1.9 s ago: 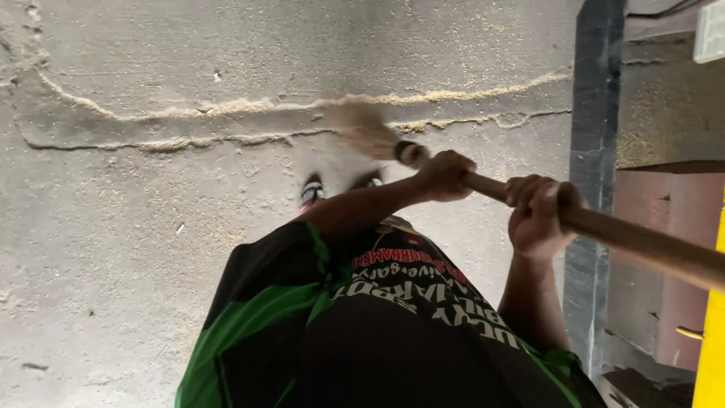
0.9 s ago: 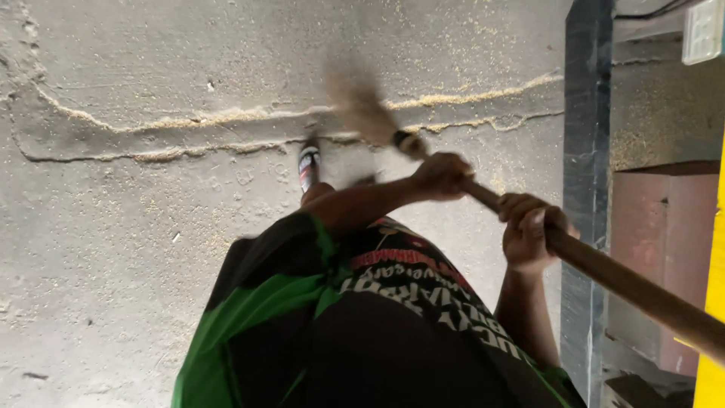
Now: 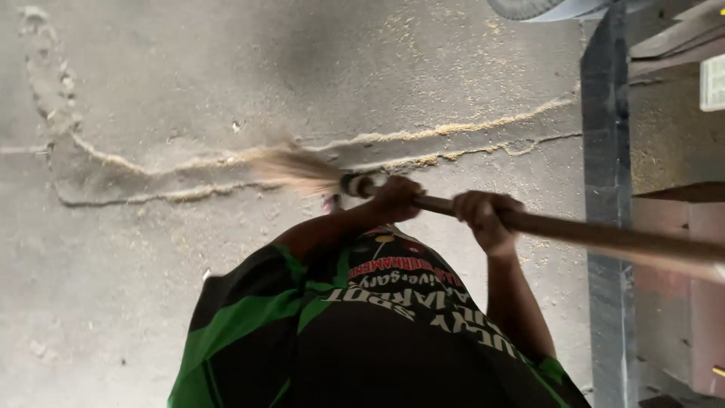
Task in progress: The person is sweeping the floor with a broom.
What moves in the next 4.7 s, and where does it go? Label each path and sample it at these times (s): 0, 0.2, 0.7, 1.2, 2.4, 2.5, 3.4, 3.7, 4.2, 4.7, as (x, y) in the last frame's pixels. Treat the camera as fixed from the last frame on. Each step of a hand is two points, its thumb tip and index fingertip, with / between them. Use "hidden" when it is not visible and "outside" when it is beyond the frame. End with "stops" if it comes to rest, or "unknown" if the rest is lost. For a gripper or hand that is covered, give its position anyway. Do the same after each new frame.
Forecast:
straw broom with wooden handle: (436, 205) (469, 193) (387, 167) (442, 193) (516, 141) (519, 139) (394, 36) (447, 47) (447, 49) (443, 9)
left hand: (421, 204)/(416, 202) (468, 191)/(455, 189) (387, 174)/(381, 175) (426, 195)/(422, 192) (501, 154)/(494, 148) (509, 156)/(502, 151) (375, 72)/(369, 70) (435, 82)/(436, 74) (449, 73)/(441, 72) (435, 27)/(414, 37)
right hand: (483, 208)/(481, 223) (506, 201)/(498, 214) (396, 162)/(395, 168) (489, 188)/(484, 205) (557, 125)/(545, 140) (553, 128)/(541, 142) outside outside/(473, 22) (451, 36)/(451, 36) outside

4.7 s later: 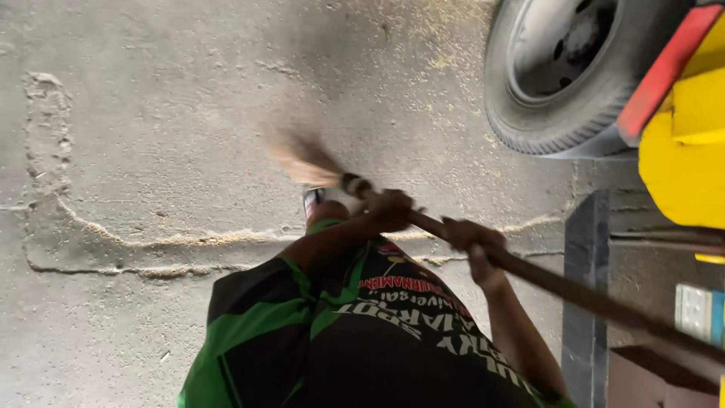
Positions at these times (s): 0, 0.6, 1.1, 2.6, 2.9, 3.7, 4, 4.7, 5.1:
straw broom with wooden handle: (428, 224) (416, 180) (378, 134) (467, 106) (434, 110) (436, 49) (358, 41) (432, 11) (414, 4)
left hand: (423, 213)/(403, 214) (420, 185)/(414, 179) (366, 168)/(365, 160) (457, 131)/(453, 127) (424, 135)/(419, 130) (430, 86)/(425, 85) (367, 68)/(359, 66) (438, 52)/(433, 49) (409, 25)/(393, 32)
right hand: (474, 248)/(460, 250) (408, 188)/(410, 189) (402, 111)/(398, 129) (502, 73)/(488, 93) (451, 75)/(442, 85) outside (382, 9)/(378, 25) outside outside

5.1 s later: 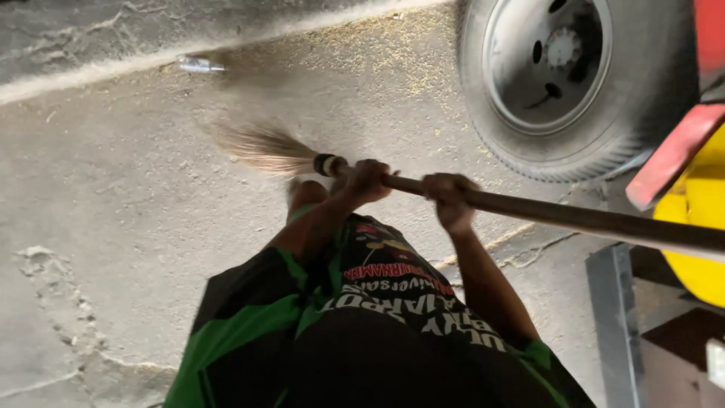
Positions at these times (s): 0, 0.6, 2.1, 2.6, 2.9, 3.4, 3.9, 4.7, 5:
straw broom with wooden handle: (408, 186) (434, 138) (309, 111) (398, 98) (434, 86) (322, 72) (467, 33) (345, 74) (425, 35)
small clear plastic bottle: (201, 66) (201, 66) (201, 66) (9, 57) (84, 93) stops
left hand: (399, 174)/(384, 180) (447, 147)/(429, 142) (323, 117)/(310, 121) (408, 120)/(398, 120) (451, 101)/(435, 105) (329, 89)/(325, 89) (464, 57)/(482, 50) (349, 82)/(339, 87) (423, 61)/(413, 63)
right hand: (457, 187)/(446, 194) (457, 135)/(446, 139) (301, 97)/(306, 107) (426, 58)/(428, 89) (454, 65)/(445, 72) (319, 47)/(328, 57) outside/(508, 16) (356, 55)/(361, 58) outside/(452, 16)

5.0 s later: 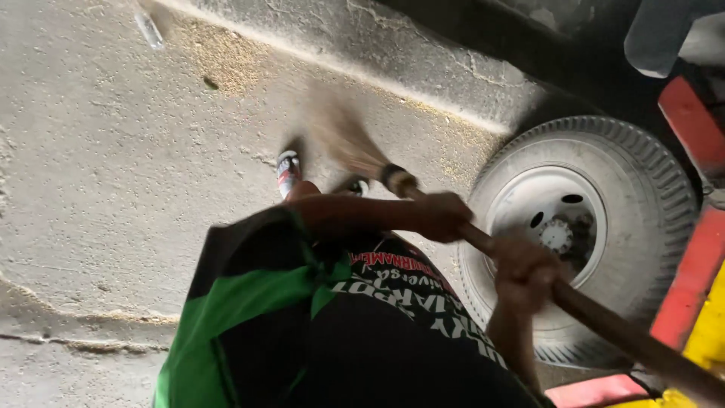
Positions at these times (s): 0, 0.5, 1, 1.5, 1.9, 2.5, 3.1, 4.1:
straw broom with wooden handle: (478, 239) (451, 219) (435, 223) (429, 203) (399, 207) (432, 208) (403, 260) (338, 386)
left hand: (462, 235)/(453, 228) (450, 220)/(445, 215) (412, 217)/(403, 214) (429, 197)/(421, 198) (374, 205)/(361, 199) (421, 207)/(417, 201) (382, 247)/(379, 240) (341, 331)/(335, 324)
right hand: (532, 273)/(510, 270) (465, 236)/(465, 233) (510, 242)/(510, 256) (453, 224)/(447, 216) (466, 235)/(449, 229) (450, 228)/(448, 219) (472, 318)/(445, 306) outside

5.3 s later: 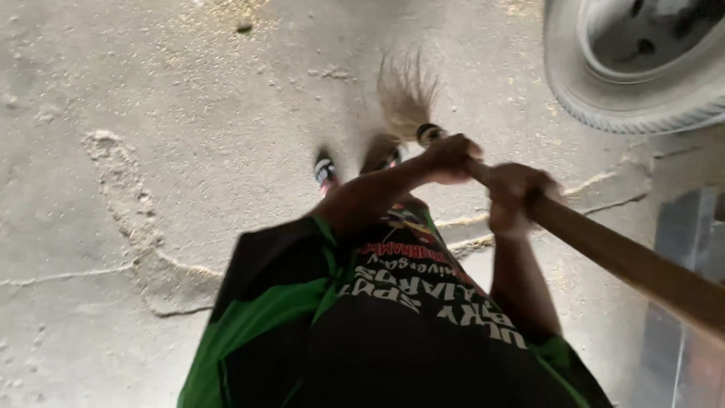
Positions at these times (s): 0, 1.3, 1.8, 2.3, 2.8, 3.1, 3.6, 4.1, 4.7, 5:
straw broom with wooden handle: (481, 173) (467, 160) (528, 133) (498, 62) (483, 17) outside outside outside outside outside
small green leaf: (244, 27) (244, 27) (244, 27) (244, 27) (169, 4) outside (43, 88) stops
left hand: (471, 176)/(469, 171) (454, 160)/(449, 153) (490, 127)/(474, 129) (476, 73)/(468, 66) (430, 45)/(422, 47) outside outside outside outside outside
right hand: (515, 191)/(514, 192) (493, 172)/(490, 175) (632, 139)/(607, 156) (538, 55)/(530, 62) outside outside outside outside outside outside

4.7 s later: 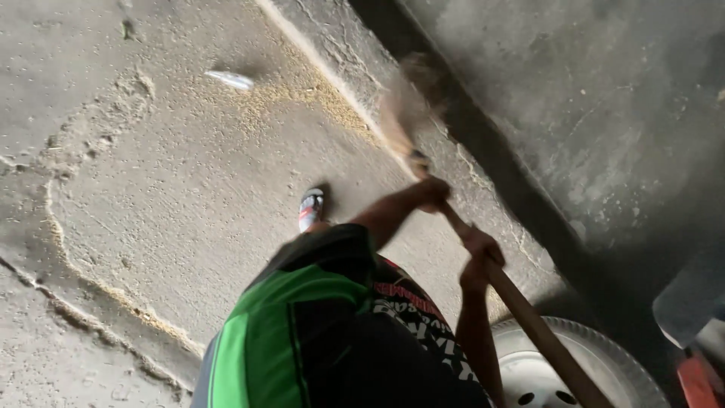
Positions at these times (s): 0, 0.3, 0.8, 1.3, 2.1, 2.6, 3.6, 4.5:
straw broom with wooden handle: (454, 220) (400, 182) (496, 207) (429, 150) (340, 204) (353, 172) (351, 357) (269, 340)
small clear plastic bottle: (231, 79) (217, 92) (233, 98) stops
left hand: (436, 208)/(438, 202) (372, 176)/(369, 170) (482, 195)/(486, 188) (401, 152)/(399, 150) (339, 218)/(329, 215) (335, 155)/(327, 154) (328, 295)/(321, 298) (275, 306)/(270, 309)
right hand: (486, 241)/(475, 242) (455, 204)/(440, 202) (542, 247)/(524, 242) (503, 147)/(480, 161) (371, 160)/(376, 168) (412, 197)/(410, 185) outside (285, 377)/(292, 365)

